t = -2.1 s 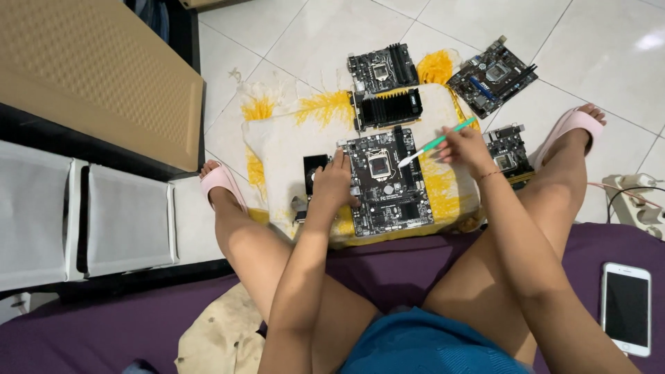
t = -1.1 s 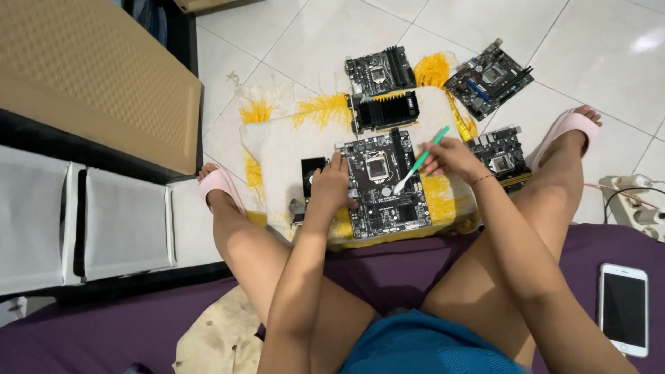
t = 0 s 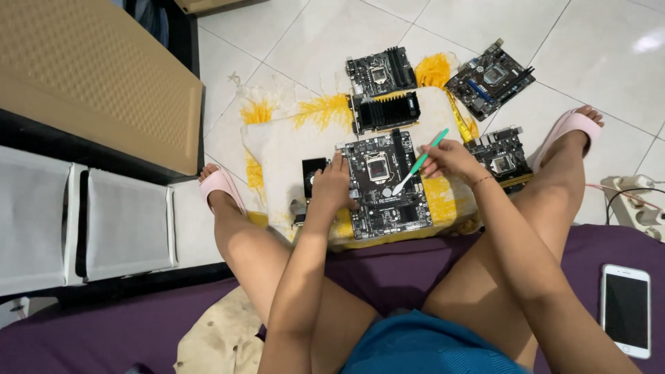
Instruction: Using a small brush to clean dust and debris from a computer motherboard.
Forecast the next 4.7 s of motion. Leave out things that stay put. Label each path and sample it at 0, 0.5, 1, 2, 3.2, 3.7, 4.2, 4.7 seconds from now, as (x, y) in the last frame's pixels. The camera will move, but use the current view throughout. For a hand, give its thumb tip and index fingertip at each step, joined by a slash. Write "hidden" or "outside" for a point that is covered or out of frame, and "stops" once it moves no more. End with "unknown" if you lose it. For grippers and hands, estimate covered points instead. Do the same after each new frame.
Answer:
green and white toothbrush: (421, 161) (430, 147) (433, 145) (418, 157) (435, 142) (428, 150) (420, 158) (431, 148)
right hand: (420, 147)/(423, 156) (434, 133)/(435, 144) (439, 131)/(438, 144) (420, 141)/(425, 152) (439, 129)/(441, 137) (430, 136)/(432, 140) (423, 144)/(422, 146) (437, 136)/(434, 140)

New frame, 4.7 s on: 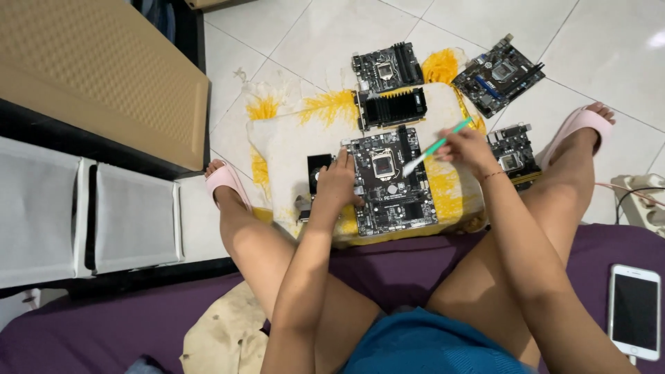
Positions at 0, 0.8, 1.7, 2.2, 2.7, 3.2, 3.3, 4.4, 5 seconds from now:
green and white toothbrush: (437, 145) (448, 134) (445, 135) (431, 140) (434, 136) (440, 131) (457, 127) (435, 132) (444, 129)
right hand: (443, 133)/(441, 138) (455, 119)/(456, 125) (453, 121)/(452, 124) (440, 127)/(442, 133) (444, 123)/(445, 130) (452, 118)/(453, 125) (471, 116)/(469, 123) (445, 122)/(447, 130) (456, 116)/(457, 129)

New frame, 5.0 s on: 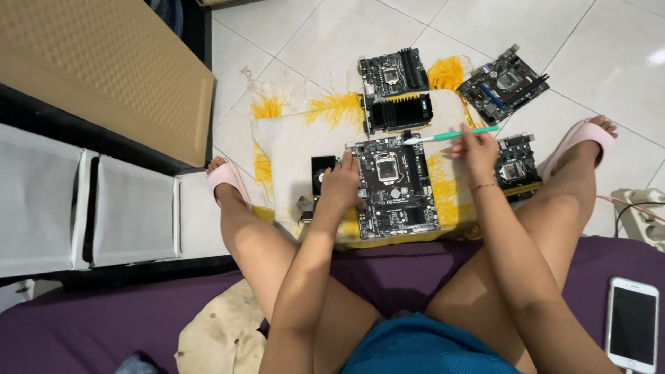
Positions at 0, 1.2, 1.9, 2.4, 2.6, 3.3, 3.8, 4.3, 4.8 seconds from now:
green and white toothbrush: (451, 135) (442, 142) (450, 139) (440, 145) (460, 136) (438, 147) (434, 149) stops
right hand: (464, 123)/(464, 136) (450, 130)/(454, 143) (461, 126)/(461, 140) (446, 133)/(451, 145) (471, 124)/(471, 138) (444, 133)/(449, 147) (441, 135)/(446, 147) stops

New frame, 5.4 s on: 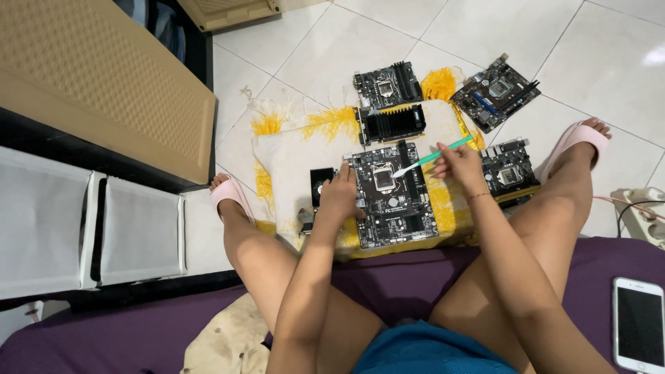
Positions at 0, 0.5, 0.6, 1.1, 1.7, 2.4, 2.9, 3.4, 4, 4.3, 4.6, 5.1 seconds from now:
green and white toothbrush: (432, 157) (426, 160) (436, 154) (438, 154) (455, 145) (436, 157) (436, 156) (439, 154) (427, 162) (457, 147) (438, 157) (444, 155)
right hand: (440, 143)/(445, 154) (429, 146)/(436, 159) (439, 141)/(444, 153) (442, 141)/(446, 153) (462, 133)/(463, 146) (443, 143)/(447, 155) (444, 142)/(448, 154) (447, 139)/(449, 153) (431, 149)/(437, 159) (465, 135)/(465, 147) (445, 142)/(448, 154) (450, 141)/(455, 154)

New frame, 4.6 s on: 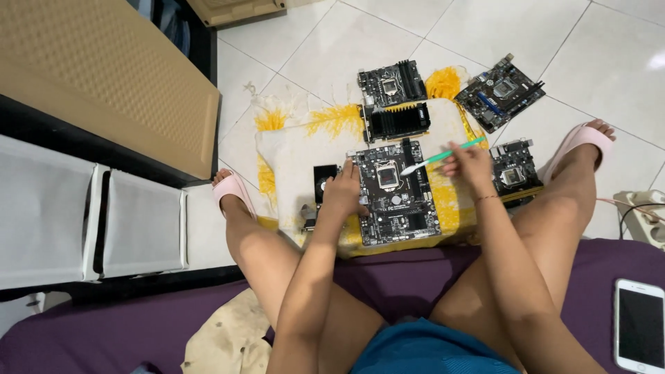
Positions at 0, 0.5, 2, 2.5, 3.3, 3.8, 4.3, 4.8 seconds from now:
green and white toothbrush: (443, 156) (448, 154) (458, 150) (453, 152) (444, 157) (448, 155) (438, 160) (431, 164)
right hand: (450, 141)/(453, 153) (455, 140)/(460, 153) (468, 138)/(468, 149) (462, 139)/(462, 151) (452, 140)/(454, 155) (457, 139)/(456, 152) (444, 146)/(447, 154) (435, 150)/(439, 157)

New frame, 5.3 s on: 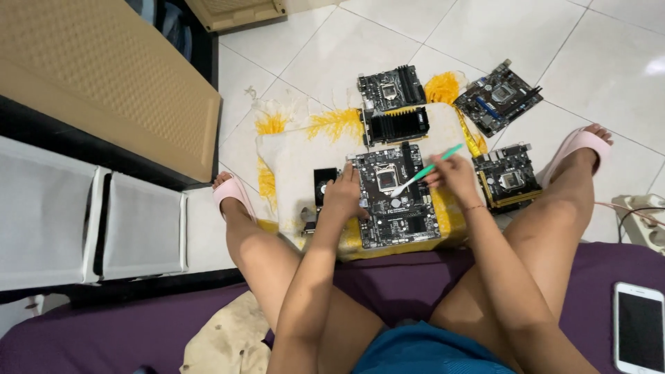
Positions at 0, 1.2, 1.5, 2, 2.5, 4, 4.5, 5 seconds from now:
green and white toothbrush: (427, 169) (454, 157) (421, 175) (441, 166) (439, 172) (439, 168) (435, 173) (444, 166)
right hand: (432, 158)/(435, 163) (463, 146)/(463, 150) (426, 161)/(428, 163) (451, 156)/(450, 159) (445, 159)/(449, 165) (447, 157)/(449, 164) (441, 162)/(443, 170) (449, 154)/(451, 164)

